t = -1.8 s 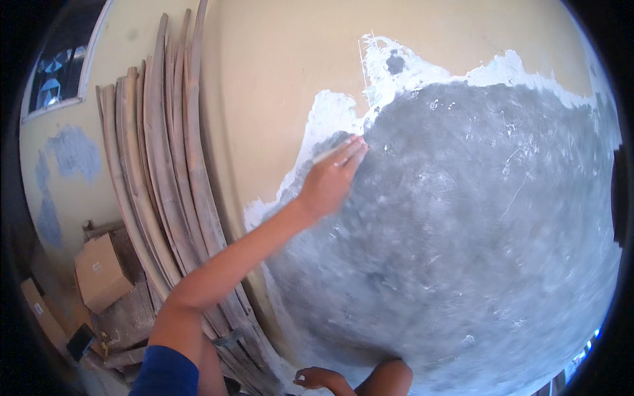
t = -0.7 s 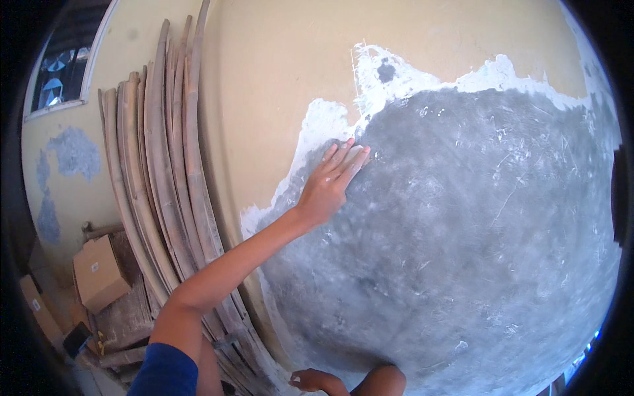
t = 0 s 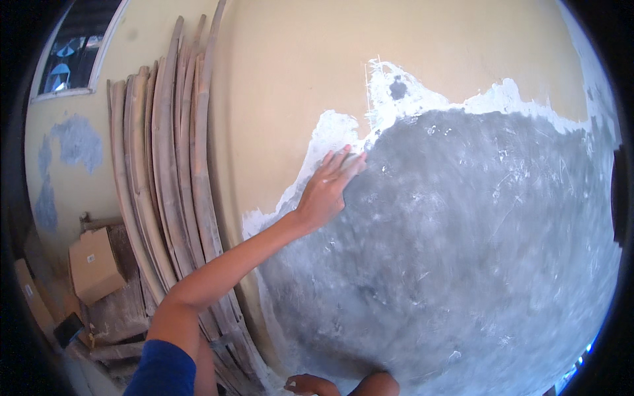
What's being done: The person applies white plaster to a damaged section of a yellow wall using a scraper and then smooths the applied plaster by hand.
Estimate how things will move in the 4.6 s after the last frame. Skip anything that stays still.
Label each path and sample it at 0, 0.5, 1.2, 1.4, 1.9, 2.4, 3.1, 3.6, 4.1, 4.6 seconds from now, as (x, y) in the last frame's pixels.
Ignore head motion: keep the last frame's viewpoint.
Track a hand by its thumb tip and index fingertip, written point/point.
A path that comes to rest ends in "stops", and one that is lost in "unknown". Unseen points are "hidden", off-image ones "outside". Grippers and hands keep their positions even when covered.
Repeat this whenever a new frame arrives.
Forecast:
small piece of sandpaper: (351, 161) (330, 155) (328, 153) (349, 163) (331, 156) (325, 151) (323, 150) (353, 165) (347, 164) (329, 155)
left hand: (333, 179)/(356, 151) (317, 167)/(336, 138) (316, 169)/(328, 135) (333, 181)/(348, 148) (314, 172)/(334, 142) (317, 172)/(338, 141) (311, 167)/(328, 136) (341, 183)/(359, 152) (331, 180)/(356, 150) (313, 173)/(336, 146)

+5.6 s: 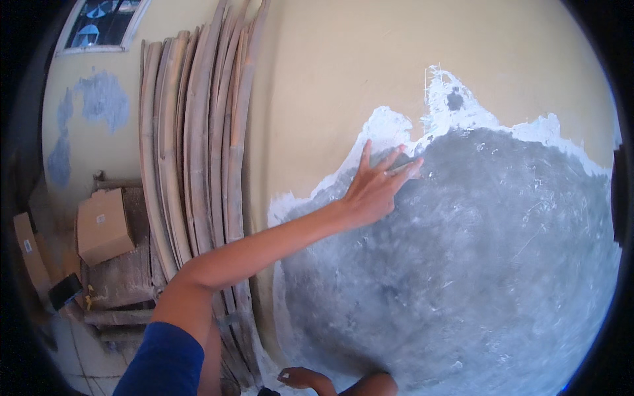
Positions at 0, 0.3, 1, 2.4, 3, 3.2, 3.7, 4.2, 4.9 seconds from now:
small piece of sandpaper: (401, 167) (399, 165) (380, 149) (396, 159) (380, 147) (406, 175) (391, 177) (380, 152) (389, 153)
left hand: (384, 183)/(415, 159) (385, 185)/(416, 160) (369, 164)/(391, 137) (379, 177)/(408, 150) (363, 164)/(392, 134) (386, 192)/(419, 170) (403, 209)/(414, 179) (397, 184)/(395, 147) (404, 187)/(410, 155)

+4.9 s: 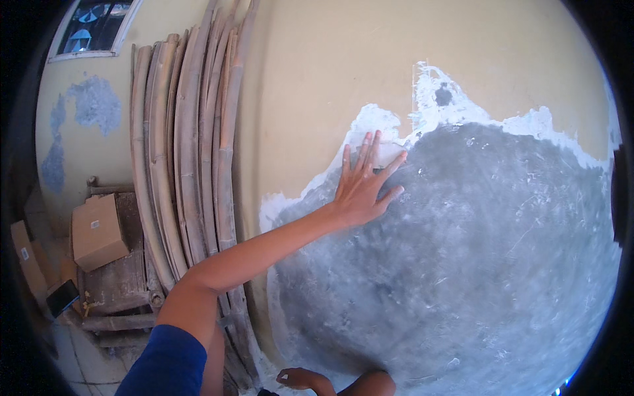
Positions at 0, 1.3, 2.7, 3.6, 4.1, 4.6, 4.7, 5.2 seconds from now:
small piece of sandpaper: (383, 153) (385, 150) (380, 160) (384, 151) (391, 158) (381, 154) (376, 160) (394, 146)
left hand: (399, 188)/(404, 155) (399, 180)/(409, 152) (389, 190)/(401, 163) (402, 180)/(410, 154) (402, 186)/(412, 159) (393, 182)/(402, 155) (385, 187)/(396, 159) (410, 172)/(414, 144)

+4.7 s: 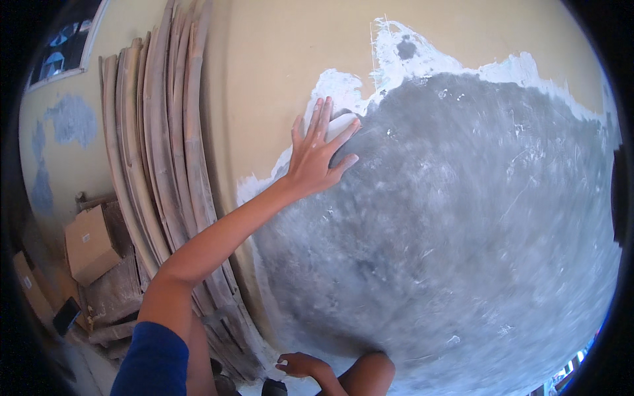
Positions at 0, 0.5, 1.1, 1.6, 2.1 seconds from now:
small piece of sandpaper: (338, 126) (355, 108) (348, 110) (345, 122) hidden
left hand: (352, 154)/(360, 123) (376, 135)/(378, 103) (367, 135)/(371, 108) (364, 146)/(367, 114) (373, 130)/(372, 98)
right hand: (275, 367)/(278, 363) (275, 369)/(277, 365) (271, 370)/(274, 365) (275, 369)/(278, 365) (289, 358)/(274, 348)

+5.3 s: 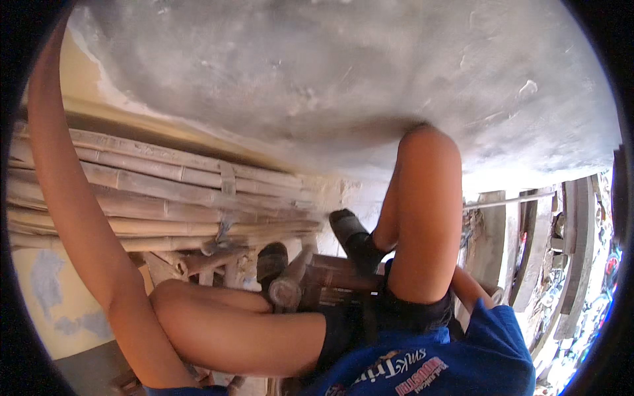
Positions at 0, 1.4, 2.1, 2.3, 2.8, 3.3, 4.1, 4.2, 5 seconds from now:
right hand: (417, 247)/(422, 251) (551, 209)/(521, 177) outside/(352, 394) outside unknown

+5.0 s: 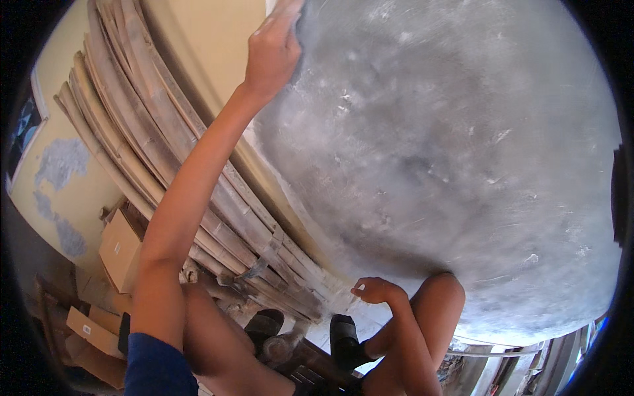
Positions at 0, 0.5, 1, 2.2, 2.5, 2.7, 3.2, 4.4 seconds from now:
small piece of sandpaper: hidden hidden hidden (289, 10) (233, 13) hidden hidden (266, 43)
left hand: (285, 18)/outside (311, 17)/outside (298, 14)/outside (280, 27)/outside (240, 20)/outside (274, 17)/outside (266, 36)/outside (255, 64)/(273, 33)

